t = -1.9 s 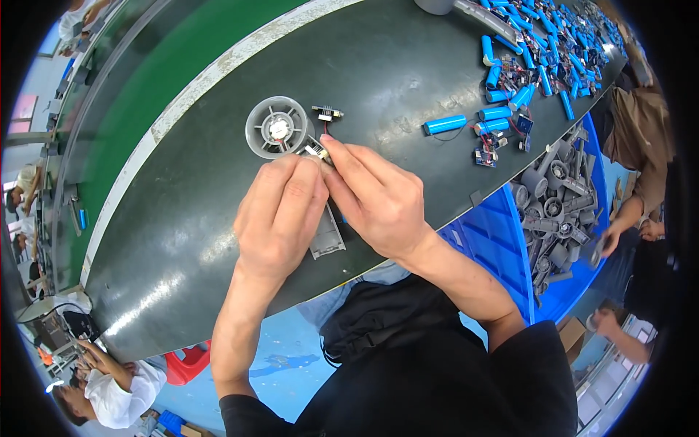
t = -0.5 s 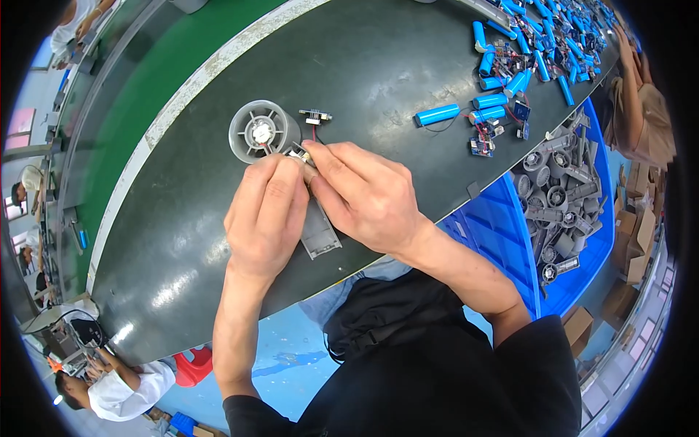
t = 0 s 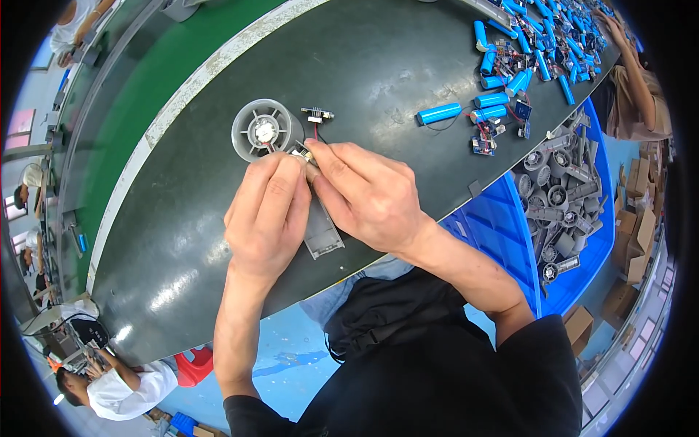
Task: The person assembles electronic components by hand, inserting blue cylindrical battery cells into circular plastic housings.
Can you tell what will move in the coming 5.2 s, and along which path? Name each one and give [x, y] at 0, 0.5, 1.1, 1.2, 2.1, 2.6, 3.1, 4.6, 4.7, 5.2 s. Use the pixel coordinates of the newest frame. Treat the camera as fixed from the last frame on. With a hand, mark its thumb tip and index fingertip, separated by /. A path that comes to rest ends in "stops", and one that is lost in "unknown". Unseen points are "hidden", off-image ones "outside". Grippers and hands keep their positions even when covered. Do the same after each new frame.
gray plastic fan housing: [281, 160] [283, 155] [302, 170] [297, 170] [83, 140] [66, 213] stops
gray plastic fan housing: hidden [186, 19] [186, 19] [186, 19] [186, 19] [179, 50] [269, 145] [253, 146] [251, 144] [256, 147]
blue battery with wired circuit board: [303, 153] [306, 154] [316, 147] [310, 149] [75, 205] stops
blue battery with wired circuit board: [318, 115] [318, 115] [318, 115] [318, 115] [318, 115] [318, 115] [318, 115] [305, 186] [303, 187] [265, 149]
left hand: [296, 170]/[297, 156] [292, 168]/[300, 155] [306, 171]/[284, 160] [319, 181]/[275, 158] [121, 122]/[106, 122] [119, 116]/[117, 115] [261, 143]/[219, 104] [271, 179]/[269, 169] [271, 175]/[266, 165] [270, 161]/[264, 148]
right hand: [322, 174]/[311, 144] [323, 175]/[314, 146] [335, 159]/[332, 132] [335, 157]/[332, 130] [136, 80]/[137, 74] [173, 63]/[192, 66] [344, 90]/[341, 71] [333, 122]/[314, 109] [329, 123]/[311, 112] [307, 142]/[296, 118]

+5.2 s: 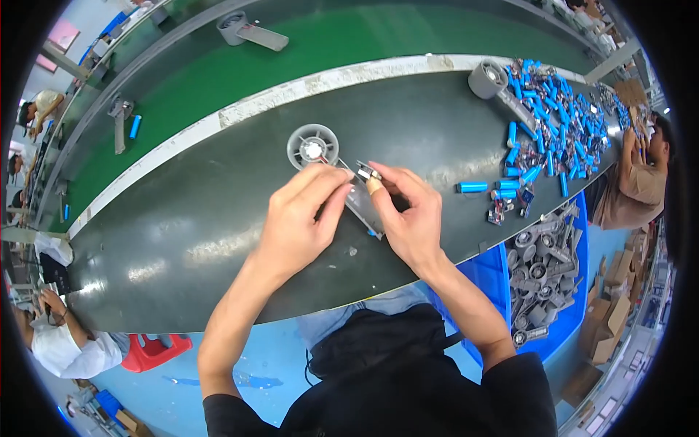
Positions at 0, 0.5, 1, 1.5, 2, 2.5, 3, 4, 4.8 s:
gray plastic fan housing: [333, 173] [329, 176] [331, 178] [332, 179] [330, 183] [330, 182] [331, 183] [333, 192] [336, 193]
blue battery with wired circuit board: [368, 175] [356, 231] [355, 229] [361, 189] [359, 187] [360, 190] stops
left hand: [345, 188]/[348, 175] [343, 196]/[348, 187] [347, 201]/[351, 194] [347, 202]/[354, 192] [349, 200]/[351, 196] [347, 200]/[349, 195] [347, 199]/[348, 194] [348, 196]/[349, 186] unknown
right hand: [375, 184]/[372, 161] [369, 201]/[366, 184] [362, 201]/[368, 186] [368, 203]/[369, 182] [366, 204]/[368, 181] [366, 205]/[366, 183] [365, 207]/[364, 182] [360, 206]/[356, 178] [361, 208]/[361, 183]

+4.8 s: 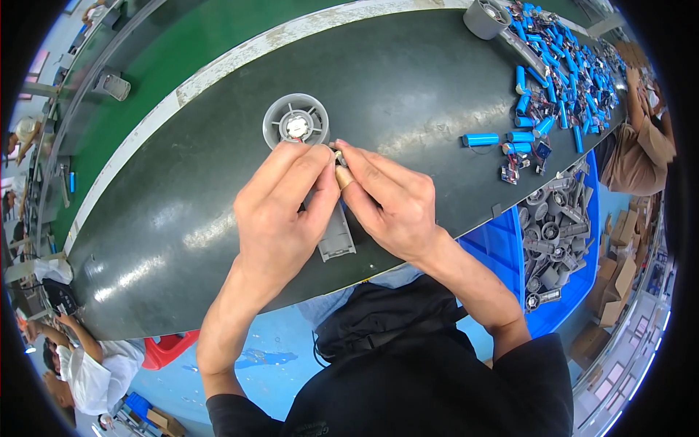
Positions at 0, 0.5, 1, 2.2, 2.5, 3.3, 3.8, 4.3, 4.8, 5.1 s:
gray plastic fan housing: [310, 160] [312, 161] [310, 158] [314, 159] [318, 167] [126, 17] [123, 36] stops
gray plastic fan housing: [112, 85] [112, 85] [112, 85] [112, 85] [112, 85] [112, 85] [71, 146] [181, 122] [322, 141] [315, 134]
blue battery with wired circuit board: [339, 157] [337, 160] [337, 162] [337, 166] [341, 162] [196, 17] [152, 32] stops
blue battery with wired circuit board: [517, 147] [517, 147] [517, 147] [517, 147] [517, 147] [517, 147] [517, 147] [517, 147] [507, 158] [473, 188]
right hand: [344, 173]/[340, 143] [343, 175]/[341, 149] [343, 177]/[339, 148] [343, 178]/[341, 156] [349, 176]/[346, 147] outside outside [519, 168]/[528, 159] [512, 163]/[510, 157] [475, 156]/[461, 148]

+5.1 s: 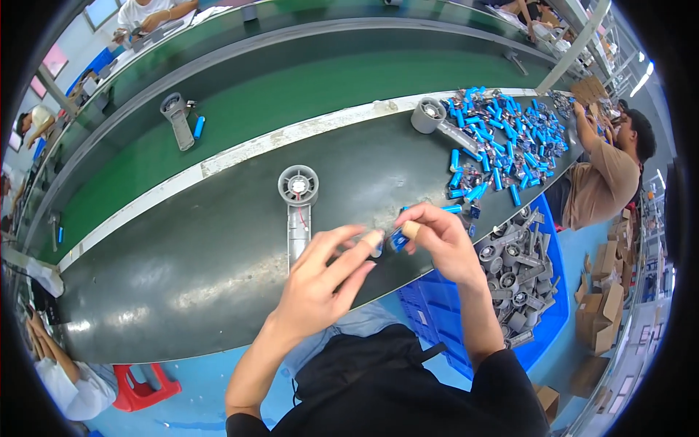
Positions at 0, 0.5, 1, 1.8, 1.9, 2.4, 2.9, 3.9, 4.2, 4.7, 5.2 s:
blue battery with wired circuit board: [398, 240] [331, 265] [345, 240] [323, 214] [323, 213] [320, 247] [319, 248] [324, 247] [326, 246] [325, 243] [318, 234]
left hand: [362, 265]/[374, 239] [316, 240]/[321, 221] [301, 239]/[307, 223] [312, 221]/[311, 208] [312, 223]/[312, 211] [311, 222]/[311, 214] [310, 227]/[310, 221] [311, 227]/[313, 215] [310, 224]/[313, 213] [309, 221]/[311, 210] [310, 214]/[310, 205]
right hand: [407, 224]/[398, 220] [340, 247]/[328, 217] [356, 223]/[349, 207] [332, 226]/[327, 208] [331, 226]/[327, 207] [327, 229]/[325, 210] [327, 230]/[325, 210] [329, 231]/[325, 211] [328, 230]/[327, 214] [329, 227]/[325, 207] [330, 224]/[326, 201]

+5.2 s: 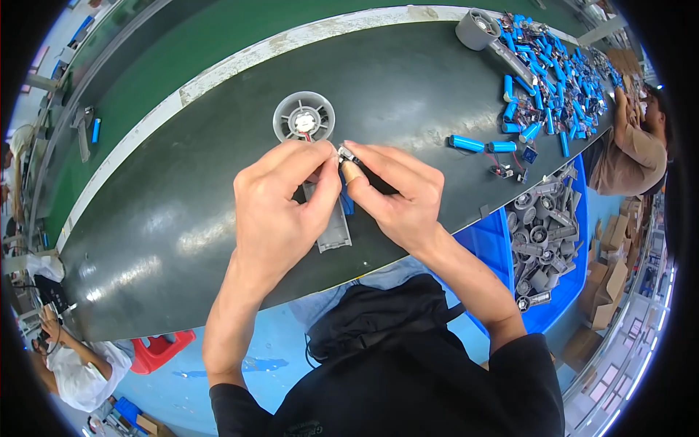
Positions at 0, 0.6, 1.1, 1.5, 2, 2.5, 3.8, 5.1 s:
gray plastic fan housing: [315, 164] [313, 161] [311, 157] [310, 149] [306, 151] [312, 154] [185, 57] [185, 57]
gray plastic fan housing: hidden hidden hidden hidden hidden hidden outside [356, 122]
blue battery with wired circuit board: [346, 200] [343, 154] [340, 151] [335, 174] [332, 143] [335, 145] [208, 68] [208, 68]
left hand: [330, 165]/[329, 153] [327, 162]/[328, 151] [325, 162]/[327, 151] [331, 157]/[332, 147] [334, 161]/[332, 148] [331, 161]/[332, 150] [221, 50]/[213, 51] [375, 114]/[357, 67]
right hand: [357, 172]/[352, 142] [351, 171]/[349, 146] [354, 167]/[348, 144] [359, 165]/[353, 137] [352, 166]/[351, 140] [355, 166]/[349, 143] outside [476, 170]/[484, 156]

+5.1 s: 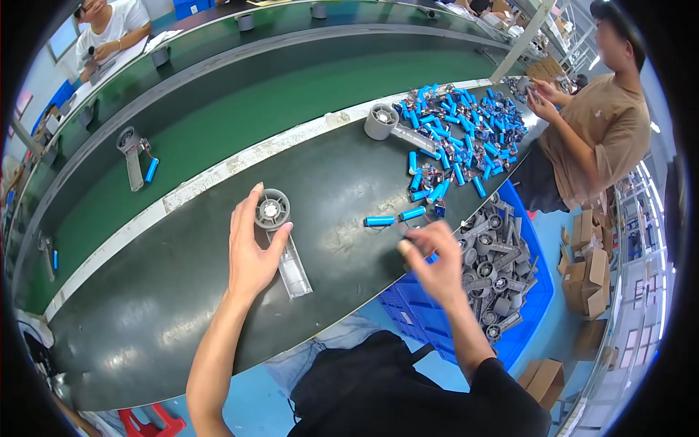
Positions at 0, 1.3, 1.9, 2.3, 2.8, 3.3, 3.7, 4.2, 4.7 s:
gray plastic fan housing: [282, 238] [291, 235] [295, 235] [297, 238] [303, 239] [301, 241] [300, 242] [301, 240] [296, 238]
blue battery with wired circuit board: [413, 214] [398, 207] [328, 255] [327, 263] [331, 259] [323, 259] stops
left hand: [286, 227]/[261, 186] [268, 251]/[277, 237] [290, 255]/[296, 243] [294, 242]/[297, 231] [294, 242]/[296, 230] [296, 240]/[299, 231] [299, 238]/[300, 229] [302, 238]/[301, 229] [304, 240]/[305, 232]
right hand: [399, 251]/[402, 235] [402, 187]/[393, 170] [337, 226]/[322, 218] [326, 231]/[316, 224] [321, 241]/[310, 218] [320, 240]/[317, 222] [318, 243]/[310, 222] [316, 240]/[306, 214] [316, 241]/[306, 213]

